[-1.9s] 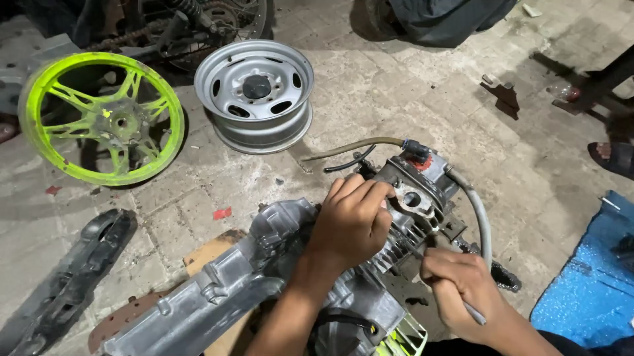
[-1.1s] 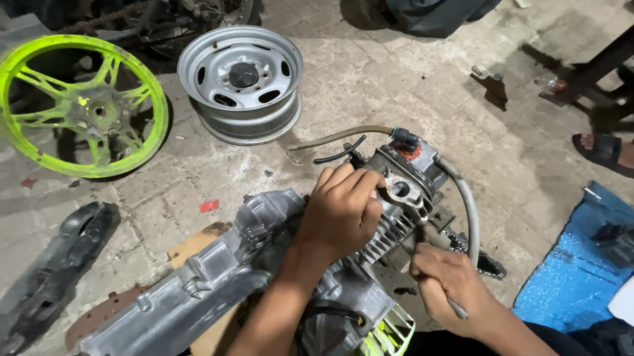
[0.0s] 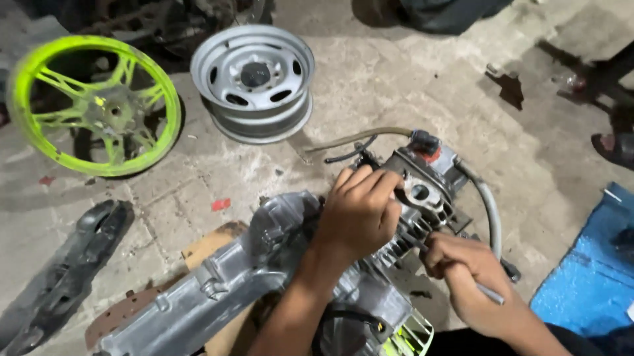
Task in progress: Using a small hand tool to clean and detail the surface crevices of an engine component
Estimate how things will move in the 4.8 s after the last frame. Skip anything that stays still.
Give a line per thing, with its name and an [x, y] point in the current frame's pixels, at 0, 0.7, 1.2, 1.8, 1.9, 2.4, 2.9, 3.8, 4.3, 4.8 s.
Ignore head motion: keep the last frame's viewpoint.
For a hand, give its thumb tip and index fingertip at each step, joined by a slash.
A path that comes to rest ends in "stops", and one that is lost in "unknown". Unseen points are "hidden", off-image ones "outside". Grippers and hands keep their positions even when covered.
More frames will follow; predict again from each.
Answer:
thin gray-handled cleaning tool: [460, 272] [458, 293] [451, 296] [462, 293] [465, 290] [458, 266] [436, 259] [405, 237] [435, 242] [446, 256]
left hand: [385, 199]/[396, 184] [384, 200]/[399, 185] [385, 197]/[400, 182] [380, 197]/[395, 183] [379, 197]/[395, 185] [382, 203]/[397, 190] [372, 190]/[385, 179] [372, 187]/[386, 176] [366, 183]/[379, 173] [363, 182]/[376, 171]
right hand: [452, 268]/[439, 282] [446, 292]/[439, 300] [444, 293]/[440, 305] [453, 288]/[451, 297] [455, 287]/[454, 296] [437, 249]/[418, 262] [420, 247]/[424, 274] [391, 228]/[388, 236] [418, 230]/[414, 257] [428, 241]/[422, 265]

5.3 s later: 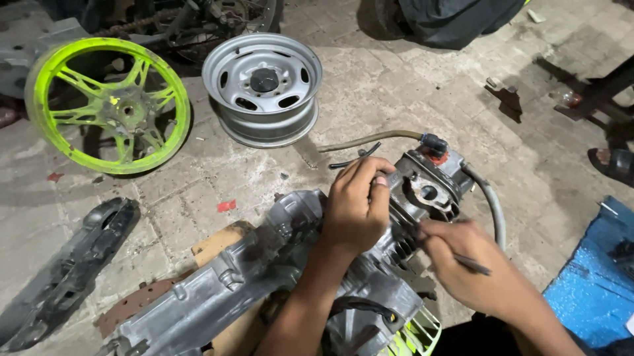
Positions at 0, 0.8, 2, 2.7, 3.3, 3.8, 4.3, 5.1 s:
thin gray-handled cleaning tool: [450, 254] [433, 242] [482, 250] [479, 240] [467, 239] [465, 254] [426, 231] [415, 236]
left hand: [381, 183]/[392, 171] [382, 184]/[394, 173] [381, 192]/[395, 181] [385, 186]/[398, 176] [397, 197]/[409, 187] [370, 175]/[383, 165] [363, 173]/[378, 162] [365, 172]/[379, 161]
right hand: [428, 239]/[428, 267] [422, 231]/[413, 248] [453, 238]/[456, 231] [456, 236]/[462, 228] [440, 236]/[446, 228] [447, 238]/[430, 235] [411, 218]/[402, 234] [401, 227]/[395, 244]

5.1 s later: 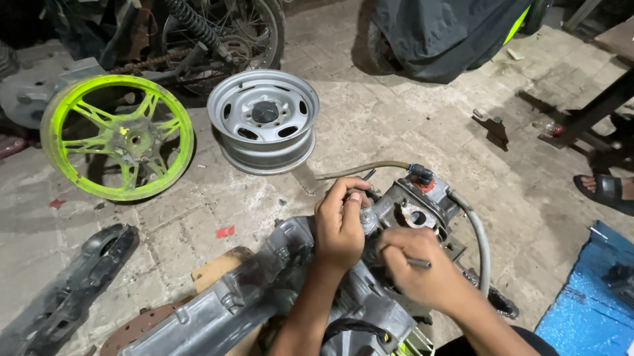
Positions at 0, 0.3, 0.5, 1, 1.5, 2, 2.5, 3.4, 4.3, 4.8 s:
thin gray-handled cleaning tool: [404, 258] [405, 260] [408, 251] [405, 251] [410, 252] [402, 261] [433, 257] [441, 288] [439, 287] [416, 289]
right hand: [390, 250]/[385, 267] [389, 253]/[387, 269] [396, 245]/[395, 262] [391, 243]/[390, 267] [393, 249]/[397, 276] [387, 257]/[385, 279] [414, 255]/[413, 283] [421, 278]/[423, 300] [425, 278]/[418, 296] [398, 283]/[397, 302]

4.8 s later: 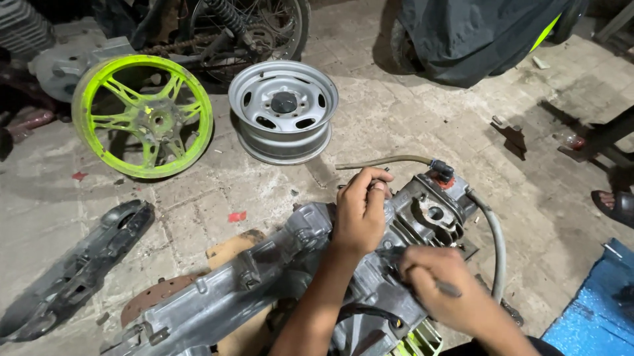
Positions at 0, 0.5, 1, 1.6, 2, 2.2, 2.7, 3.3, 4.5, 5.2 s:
thin gray-handled cleaning tool: [429, 278] [436, 275] [456, 266] [453, 273] [438, 278] [451, 271] [412, 265] [413, 265] [377, 232] [368, 240]
left hand: [378, 188]/[390, 180] [378, 188]/[390, 179] [378, 188]/[389, 179] [378, 187]/[389, 178] [378, 188]/[389, 178] [378, 187]/[389, 178] [376, 187]/[386, 177] [376, 188]/[388, 178] [386, 240]/[384, 231] [383, 242]/[378, 238]
right hand: [412, 270]/[409, 288] [419, 265]/[423, 287] [443, 256]/[438, 281] [436, 258]/[435, 285] [429, 265]/[426, 284] [437, 256]/[424, 272] [400, 258]/[399, 268] [403, 259]/[397, 271] [446, 241]/[439, 222] [424, 281]/[415, 278]

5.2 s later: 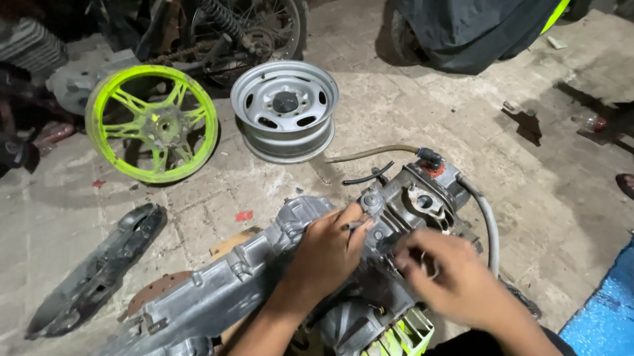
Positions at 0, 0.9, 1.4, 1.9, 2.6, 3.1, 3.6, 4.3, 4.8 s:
thin gray-handled cleaning tool: [354, 226] [363, 235] [359, 240] [368, 244] [372, 251] [357, 244] [361, 246] [357, 234] [367, 242]
left hand: [369, 228]/[363, 225] [356, 236]/[363, 224] [359, 234]/[360, 225] [363, 236]/[367, 232] [365, 239]/[379, 235] [354, 243]/[364, 231] [353, 244]/[368, 231] [365, 235]/[356, 234] [362, 247]/[371, 233]
right hand: [408, 264]/[399, 262] [391, 276]/[383, 270] [386, 275]/[378, 269] [386, 276]/[380, 272] [386, 279]/[381, 275] [386, 279]/[382, 279] [387, 279]/[381, 275] [388, 281]/[376, 278] [386, 280]/[376, 277]

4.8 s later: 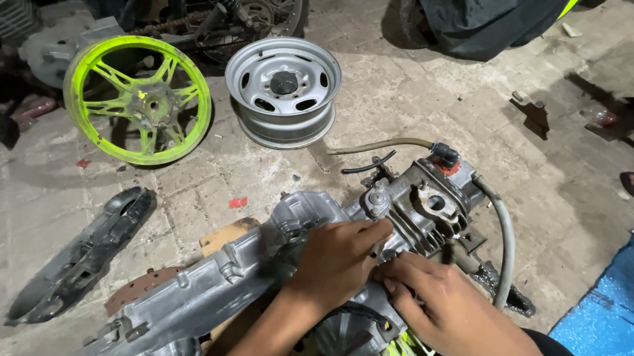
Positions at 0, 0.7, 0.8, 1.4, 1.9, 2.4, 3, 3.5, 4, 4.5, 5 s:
thin gray-handled cleaning tool: [375, 247] [373, 234] [377, 241] [382, 239] [378, 234] [388, 238] [385, 230] [390, 227] [375, 225] [367, 219] [369, 247]
left hand: [369, 252]/[380, 238] [387, 230]/[382, 227] [370, 246]/[382, 230] [378, 241]/[385, 234] [391, 242]/[382, 256] [402, 255]/[379, 271] [394, 246]/[379, 248] [399, 226]/[397, 236] [399, 237]/[388, 258] [393, 224]/[381, 239] [402, 242]/[391, 246]
right hand: [394, 288]/[383, 285] [393, 291]/[385, 289] [393, 290]/[383, 284] [401, 293]/[395, 288] [458, 275]/[450, 269] [456, 282]/[451, 283] [460, 288]/[455, 286] [457, 289]/[450, 287] [454, 293]/[450, 293] [451, 296]/[447, 295] [444, 293]/[439, 293]

